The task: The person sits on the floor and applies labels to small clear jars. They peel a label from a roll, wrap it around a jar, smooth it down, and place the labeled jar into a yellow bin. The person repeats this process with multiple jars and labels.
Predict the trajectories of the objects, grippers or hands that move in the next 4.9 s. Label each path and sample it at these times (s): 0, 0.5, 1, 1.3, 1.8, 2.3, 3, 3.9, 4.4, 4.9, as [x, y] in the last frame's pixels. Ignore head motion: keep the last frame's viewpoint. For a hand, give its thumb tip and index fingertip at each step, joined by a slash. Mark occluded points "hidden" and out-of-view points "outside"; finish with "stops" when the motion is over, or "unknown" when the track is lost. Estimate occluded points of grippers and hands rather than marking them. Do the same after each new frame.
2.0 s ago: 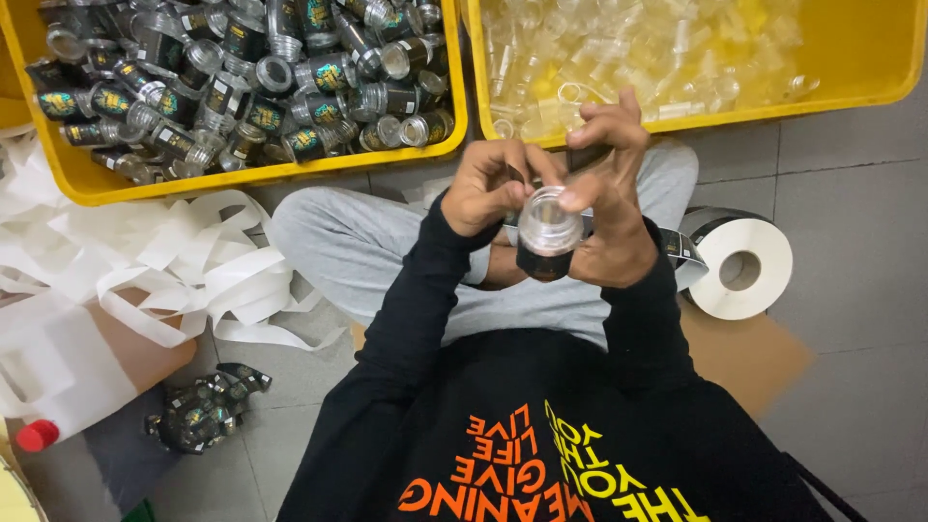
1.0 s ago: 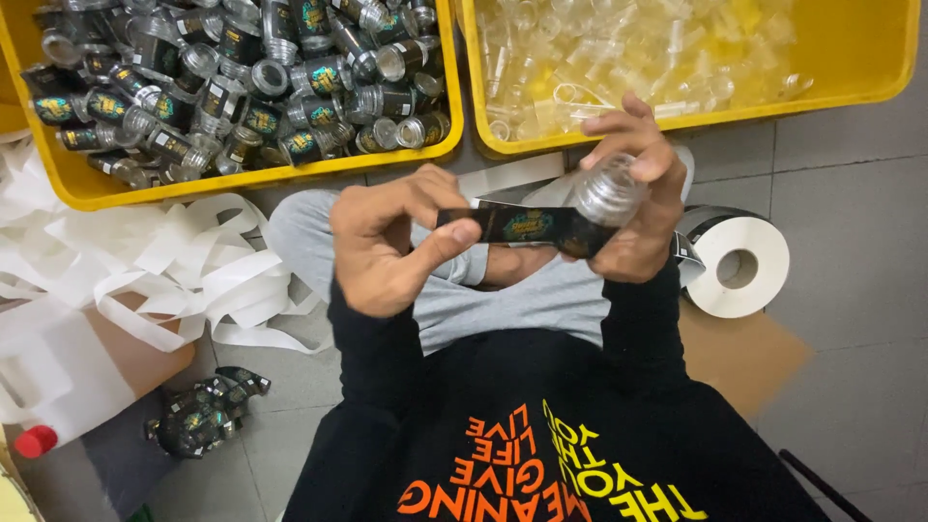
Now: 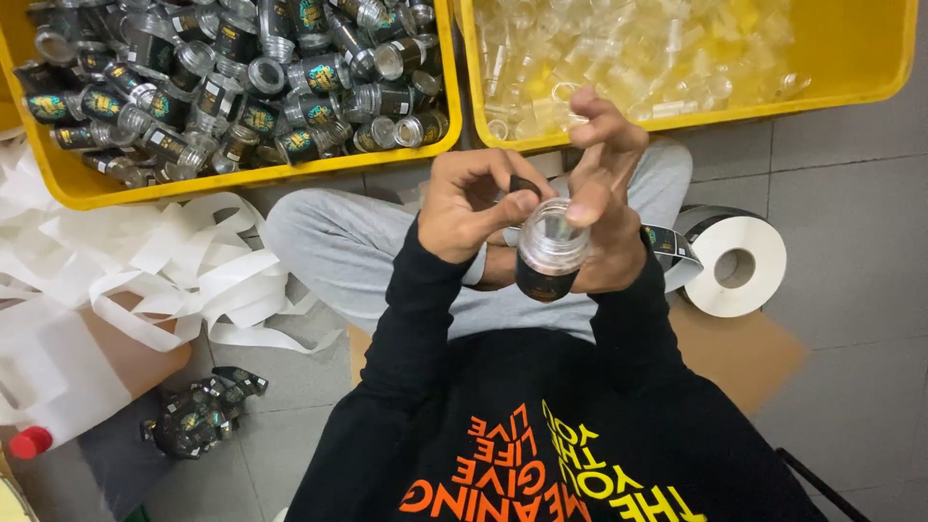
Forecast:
clear jar with black label: [550, 251] [568, 214] [543, 146] [538, 143] [551, 169] [561, 196] [553, 171] [550, 220] [565, 223] [533, 177]
left hand: [533, 207]/[503, 208] [534, 193]/[507, 193] [508, 150]/[483, 170] [503, 150]/[481, 174] [502, 174]/[466, 187] [517, 203]/[480, 203] [536, 206]/[511, 189] [540, 244]/[511, 202] [518, 201]/[514, 178] [530, 205]/[492, 149]
right hand: [523, 205]/[557, 211] [517, 195]/[569, 162] [511, 226]/[599, 74] [512, 172]/[539, 81] [508, 194]/[556, 137] [502, 234]/[574, 162] [522, 172]/[554, 136] [508, 225]/[549, 189] [538, 290]/[554, 171] [535, 205]/[582, 112]

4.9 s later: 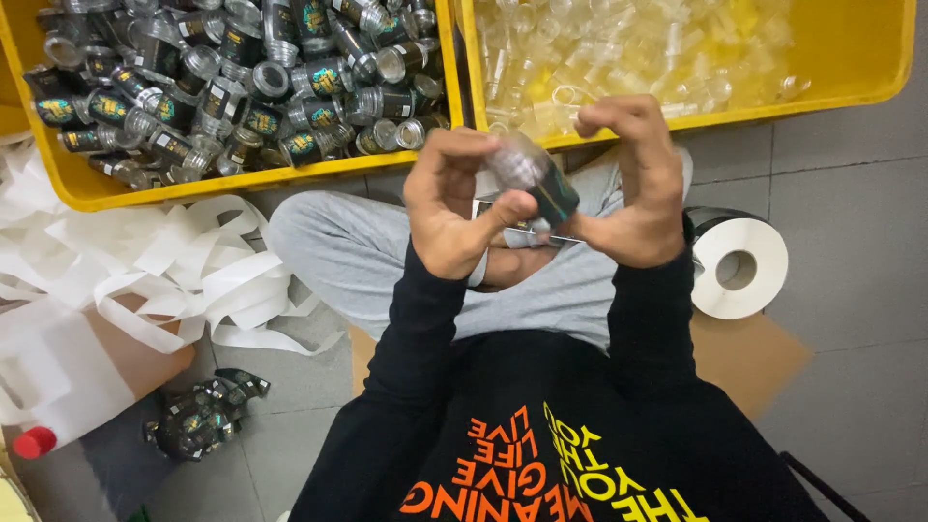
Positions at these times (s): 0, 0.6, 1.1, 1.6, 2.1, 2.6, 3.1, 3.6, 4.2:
clear jar with black label: [532, 180] [531, 174] [518, 179] [510, 187] [512, 190] [503, 188] [515, 186] [501, 190] [512, 202]
left hand: [529, 207]/[491, 151] [538, 216]/[515, 173] [519, 215]/[530, 190] [527, 217]/[529, 192] [514, 197]/[528, 156] [502, 199]/[503, 128] [533, 218]/[532, 199] [525, 213]/[527, 179] [520, 253]/[537, 183]
right hand: [535, 208]/[581, 115] [530, 183]/[573, 198] [529, 206]/[561, 211] [513, 222]/[555, 221] [588, 236]/[563, 224] [561, 187]/[551, 217] [527, 191]/[566, 214] [531, 205]/[540, 207] [520, 223]/[557, 220]

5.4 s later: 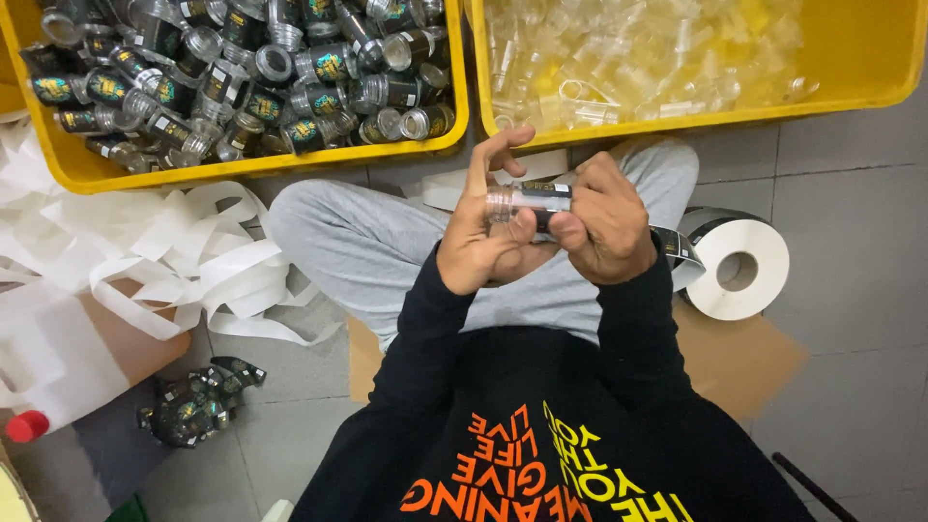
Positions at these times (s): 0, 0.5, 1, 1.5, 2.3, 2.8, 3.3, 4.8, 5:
clear jar with black label: [529, 203] [519, 212] [514, 211] [506, 208] [504, 212] [501, 196] [490, 200] [493, 209] [482, 210]
left hand: [540, 214]/[545, 175] [545, 210]/[544, 213] [526, 203]/[548, 210] [554, 229]/[545, 168] [525, 207]/[541, 180] [547, 208]/[535, 196] [542, 209]/[527, 206] [511, 214]/[511, 211] [502, 214]/[478, 200]
right hand: [550, 213]/[577, 234] [554, 208]/[562, 234] [532, 228]/[575, 234] [559, 207]/[566, 226] [526, 232]/[572, 228] [537, 198]/[567, 218] [535, 193]/[548, 213] [534, 205]/[557, 218] [528, 204]/[554, 223]

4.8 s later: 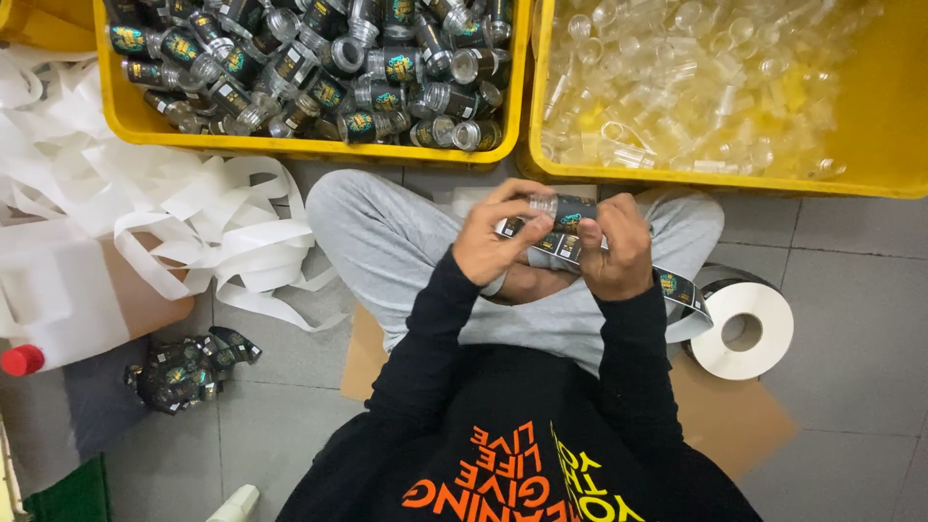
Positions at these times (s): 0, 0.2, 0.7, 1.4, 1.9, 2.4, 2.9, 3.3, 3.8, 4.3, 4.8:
clear jar with black label: [563, 213] [552, 212] [450, 31] stops
strip of black labels from the roll: [558, 246] [558, 246] [567, 244] [572, 247] [586, 237] [583, 234] [588, 229] [592, 229] [596, 225] stops
black printed label: hidden hidden hidden [584, 252] [592, 242] [589, 238] [595, 235] [598, 235] [596, 232] stops
left hand: [553, 228]/[550, 225] [542, 226]/[521, 209] [475, 82]/[425, 10] [506, 182]/[501, 165] [536, 231]/[536, 203] [543, 236]/[557, 199] [542, 230]/[538, 199] [553, 226]/[544, 207] [562, 243]/[562, 201] [568, 257]/[570, 204] [563, 246]/[566, 209]
right hand: [581, 221]/[594, 239] [576, 219]/[591, 243] [579, 233]/[593, 243] [588, 263]/[608, 227] [592, 250]/[598, 228] [590, 244]/[594, 221] [593, 240]/[596, 219] [580, 224]/[590, 222] [576, 218]/[586, 222] stops

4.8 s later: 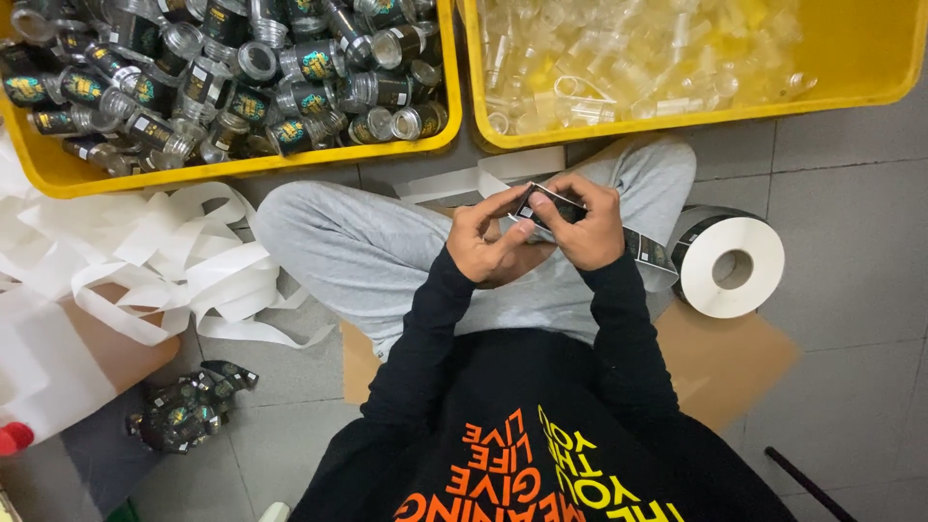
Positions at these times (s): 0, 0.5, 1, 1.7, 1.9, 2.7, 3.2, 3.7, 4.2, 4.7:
strip of black labels from the roll: [558, 206] [563, 206] [564, 208] [573, 203] [575, 205] [591, 198] [611, 188] stops
black printed label: [554, 206] [559, 206] [552, 204] [481, 182] [473, 177] [439, 165] [483, 177] [496, 196] [500, 212] [481, 207]
left hand: [529, 229]/[525, 189] [530, 218]/[528, 187] [515, 205]/[523, 189] [453, 178]/[466, 171] [442, 173]/[453, 167] [401, 166]/[407, 138] [465, 184]/[464, 144] [486, 195]/[488, 154] [521, 242]/[502, 167] [496, 238]/[474, 170]
right hand: [529, 194]/[546, 201] [532, 195]/[549, 198] [534, 197]/[551, 198] [568, 198]/[585, 198] [576, 197]/[592, 201] [586, 193]/[610, 178] [501, 224]/[533, 161] [491, 217]/[509, 175] [493, 235]/[507, 192] [519, 255]/[527, 180]

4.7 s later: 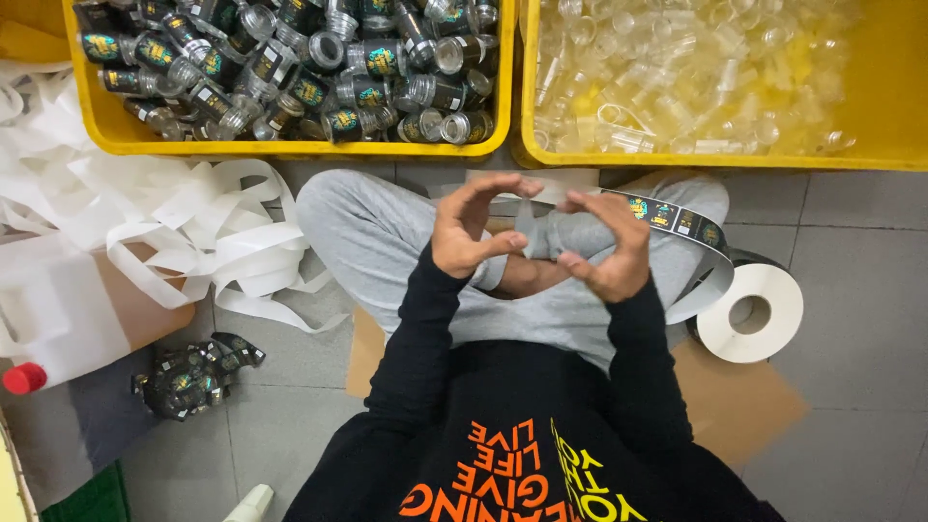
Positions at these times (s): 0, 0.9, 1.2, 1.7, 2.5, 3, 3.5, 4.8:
black printed label: [523, 213] [475, 214] [472, 213] [469, 215] [508, 221] [526, 212] [536, 215] [529, 220]
small clear jar: hidden [588, 82] [585, 80] [588, 80] [566, 186] [575, 196] [584, 191] [573, 204]
left hand: [534, 244]/[522, 177] [478, 247]/[462, 183] [478, 249]/[460, 183] [474, 248]/[456, 183] [516, 254]/[500, 199] [527, 237]/[516, 197] [532, 229]/[527, 190] [523, 244]/[526, 209]
right hand: [552, 265]/[568, 194] [570, 103]/[593, 55] [569, 99]/[591, 56] [567, 105]/[600, 48] [559, 236]/[605, 135] [573, 242]/[616, 144] [640, 162]/[594, 137] [556, 260]/[589, 148]

